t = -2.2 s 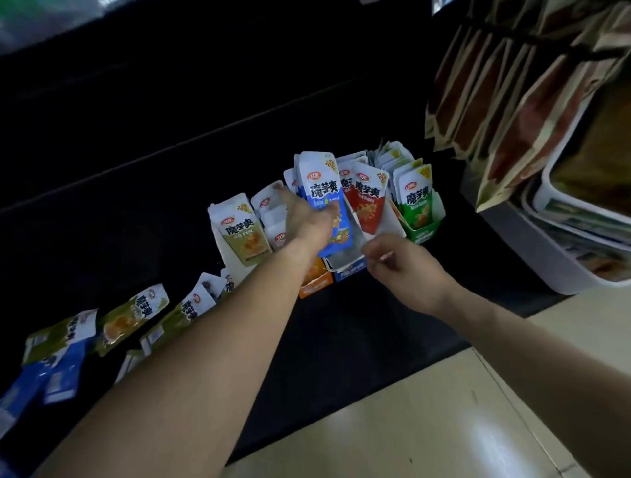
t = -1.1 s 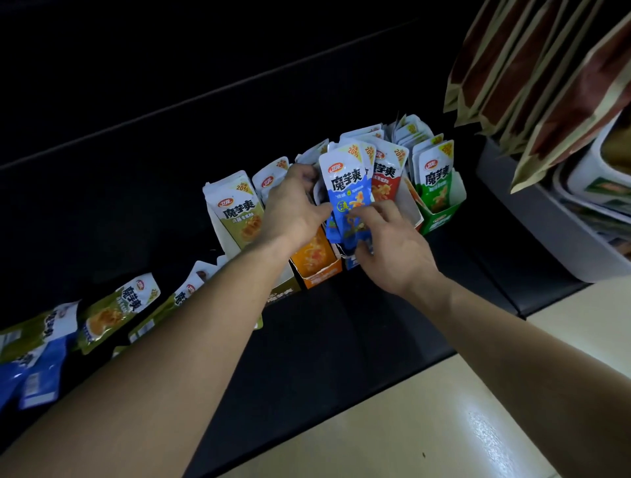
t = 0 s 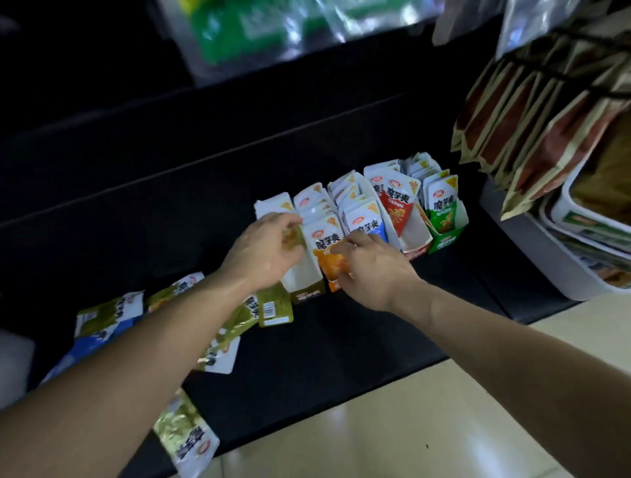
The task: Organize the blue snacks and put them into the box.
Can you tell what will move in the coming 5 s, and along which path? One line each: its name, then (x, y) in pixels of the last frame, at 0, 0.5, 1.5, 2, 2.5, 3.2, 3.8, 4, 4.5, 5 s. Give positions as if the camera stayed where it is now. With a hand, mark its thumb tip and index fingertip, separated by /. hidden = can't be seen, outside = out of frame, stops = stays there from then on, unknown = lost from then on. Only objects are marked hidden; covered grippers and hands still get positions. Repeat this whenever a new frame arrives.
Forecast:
blue snack packet: hidden outside outside (34, 465) outside (18, 470) outside outside outside outside
blue snack packet: (117, 346) (117, 346) (117, 346) (117, 340) (115, 397) (72, 455) (62, 462) (60, 468) (65, 467) outside
blue snack packet: (91, 345) (91, 345) (91, 345) (91, 345) (91, 345) (91, 345) (98, 351) (121, 384) (136, 391) (132, 432)
left hand: (303, 245)/(302, 218) (20, 473)/(42, 423) outside/(83, 472) (55, 458)/(51, 454) (58, 473)/(53, 470) (50, 461)/(61, 448) (54, 471)/(45, 458) outside/(50, 463) outside/(49, 465) outside
right hand: (340, 271)/(333, 247) (152, 424)/(196, 401) outside/(82, 466) (93, 398)/(92, 360) (108, 423)/(118, 366) (54, 468)/(59, 443) (81, 412)/(68, 376) (96, 438)/(106, 408) (107, 422)/(120, 378) (123, 468)/(111, 441)

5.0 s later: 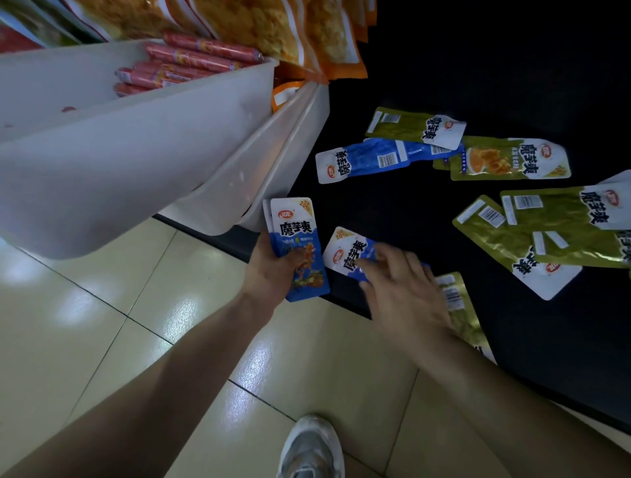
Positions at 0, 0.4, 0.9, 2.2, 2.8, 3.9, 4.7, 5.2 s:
blue snack packet: (289, 248) (303, 250) hidden hidden hidden hidden hidden hidden
blue snack packet: (300, 248) (315, 248) (316, 232) hidden hidden hidden hidden hidden
blue snack packet: (370, 261) (380, 226) (319, 250) (311, 251) (329, 244) hidden hidden hidden
blue snack packet: (362, 160) (362, 160) (364, 158) (387, 245) (328, 251) (312, 249) (308, 251) hidden
blue snack packet: (426, 151) (426, 151) (426, 151) (426, 151) (426, 151) (358, 201) (391, 204) hidden
left hand: (302, 252)/(295, 238) (316, 255)/(308, 239) (321, 241)/(312, 229) (313, 243)/(306, 233) (334, 242)/(326, 229) (319, 241)/(313, 229) (317, 241)/(307, 230) (479, 208)/(492, 156)
right hand: (368, 291)/(368, 259) (389, 228)/(386, 226) (346, 204)/(350, 158) (374, 241)/(383, 224) (367, 200)/(371, 170) (371, 227)/(372, 207) (398, 215)/(404, 202) (526, 144)/(543, 128)

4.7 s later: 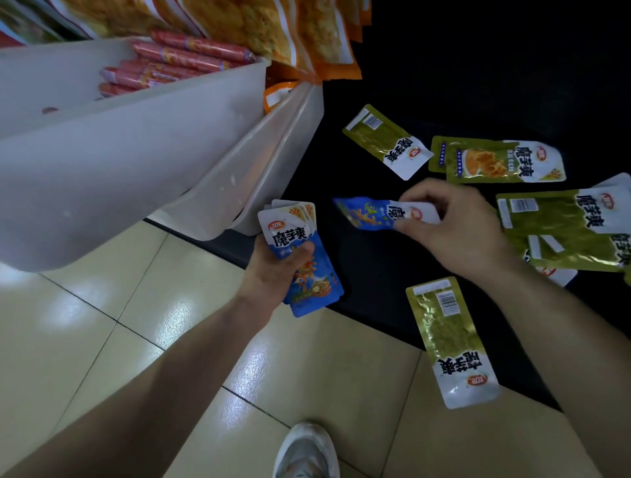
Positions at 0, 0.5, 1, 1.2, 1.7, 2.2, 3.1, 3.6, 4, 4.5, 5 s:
blue snack packet: (301, 259) (442, 222) hidden hidden hidden hidden hidden hidden hidden hidden hidden
blue snack packet: (386, 214) outside hidden hidden hidden hidden hidden hidden hidden hidden outside
left hand: (311, 245)/(300, 234) (478, 218)/(491, 164) unknown
right hand: (394, 220)/(399, 206) (526, 153)/(543, 136) unknown

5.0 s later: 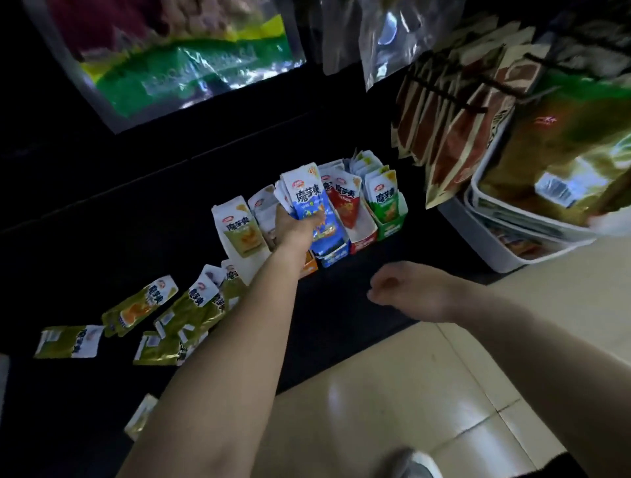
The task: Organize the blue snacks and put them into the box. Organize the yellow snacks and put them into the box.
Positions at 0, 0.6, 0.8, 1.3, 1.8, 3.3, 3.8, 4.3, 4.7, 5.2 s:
blue snack packet: (315, 209) (332, 204) (330, 209) (320, 233) (320, 233) hidden hidden hidden hidden hidden
yellow snack packet: (143, 418) (143, 418) (143, 418) (143, 418) (143, 418) (183, 390) (119, 406) (99, 373) (121, 367) hidden
yellow snack packet: (187, 306) (187, 306) (187, 306) (187, 306) (187, 306) (187, 306) (181, 325) (152, 376) (146, 373) (113, 395)
yellow snack packet: (166, 349) (166, 349) (166, 349) (166, 349) (166, 349) (166, 349) (166, 349) (166, 349) (166, 349) (174, 364)
left hand: (322, 213)/(297, 206) (337, 220)/(314, 207) (341, 224)/(316, 212) (295, 231)/(279, 206) (63, 428)/(64, 399) (187, 380)/(171, 366) (118, 401)/(117, 399) (93, 373)/(96, 366) (145, 374)/(132, 361) (108, 387)/(101, 384)
right hand: (366, 291)/(378, 297) (362, 292)/(372, 297) (360, 291)/(370, 295) (325, 295)/(337, 296) (211, 380)/(219, 368) (199, 352)/(189, 343) (189, 341)/(188, 309) (160, 354)/(148, 358) (137, 346)/(148, 323) (183, 387)/(183, 340)

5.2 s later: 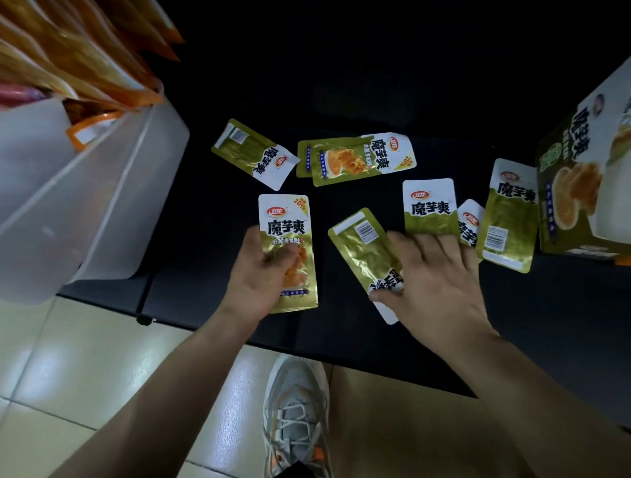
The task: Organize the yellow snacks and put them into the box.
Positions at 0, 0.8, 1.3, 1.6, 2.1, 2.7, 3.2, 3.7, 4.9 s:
yellow snack packet: (288, 252) (252, 256) (278, 242) (339, 234) hidden hidden hidden hidden hidden
yellow snack packet: (371, 264) (347, 256) (358, 293) (352, 279) (315, 259) (301, 256) (328, 269) hidden hidden
yellow snack packet: (432, 217) (432, 217) (432, 217) (430, 232) (429, 250) (375, 260) (371, 260) (345, 254) (302, 265)
yellow snack packet: (469, 225) (469, 225) (469, 225) (469, 225) (469, 225) (469, 225) (469, 225) (445, 278) (379, 251)
left hand: (292, 242)/(283, 233) (257, 245)/(249, 237) (280, 236)/(277, 217) (366, 257)/(356, 235) (323, 240)/(313, 230) (305, 233)/(295, 229) (337, 237)/(342, 233) (340, 244)/(330, 229) (303, 250)/(297, 238)
right hand: (372, 300)/(398, 240) (357, 274)/(366, 255) (383, 282)/(354, 272) (358, 257)/(381, 218) (409, 265)/(450, 238) (376, 275)/(399, 242) (368, 274)/(388, 267) (435, 319)/(422, 305) (385, 259)/(404, 253)

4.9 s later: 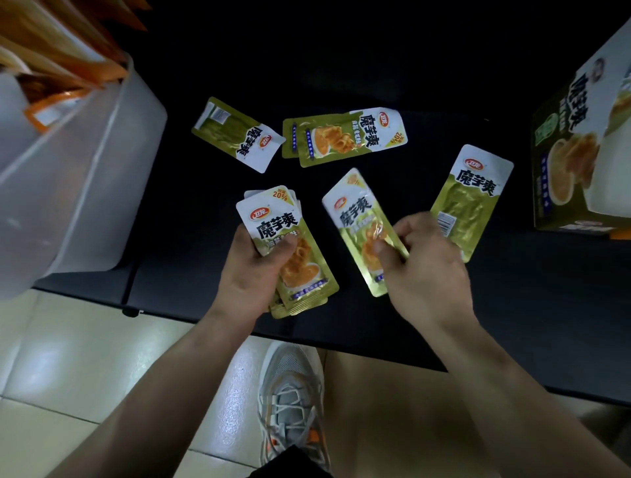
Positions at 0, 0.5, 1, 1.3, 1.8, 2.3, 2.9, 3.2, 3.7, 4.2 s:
yellow snack packet: (366, 232) (338, 246) (322, 246) (312, 244) (283, 245) (296, 250) hidden hidden hidden hidden
yellow snack packet: (469, 201) (479, 200) (440, 248) (397, 235) (366, 265) (334, 233) (262, 229) (268, 238) (269, 242) (287, 246)
yellow snack packet: (352, 136) (352, 136) (352, 136) (352, 136) (352, 136) (352, 136) (358, 200) (361, 225) (366, 240) (371, 269)
left hand: (291, 234)/(284, 222) (356, 245)/(346, 225) (336, 244)/(324, 223) (333, 238)/(307, 219) (302, 240)/(281, 220) (325, 234)/(313, 224) (279, 225)/(268, 215) (288, 230)/(273, 218) (291, 235)/(275, 220) (309, 236)/(300, 218)
right hand: (375, 241)/(395, 234) (434, 231)/(439, 210) (417, 273)/(460, 233) (390, 256)/(400, 240) (360, 288)/(401, 238) (343, 240)/(364, 235) (349, 226)/(363, 206) (363, 256)/(382, 187) (369, 264)/(376, 194) (377, 263)/(364, 253)

